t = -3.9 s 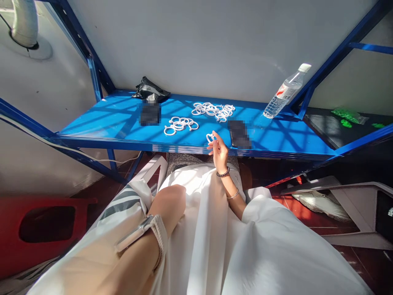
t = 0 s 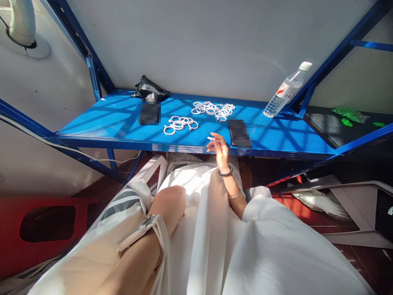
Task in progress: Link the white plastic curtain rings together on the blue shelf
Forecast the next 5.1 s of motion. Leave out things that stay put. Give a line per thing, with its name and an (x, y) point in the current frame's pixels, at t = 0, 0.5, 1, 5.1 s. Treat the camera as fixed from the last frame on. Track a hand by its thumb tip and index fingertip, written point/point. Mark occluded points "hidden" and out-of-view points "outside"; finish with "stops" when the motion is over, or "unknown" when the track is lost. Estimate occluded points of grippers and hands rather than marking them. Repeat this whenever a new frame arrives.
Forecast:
right hand: (214, 140)/(210, 135) (219, 139)/(213, 138) (220, 138)/(214, 137) (220, 136)/(218, 137)

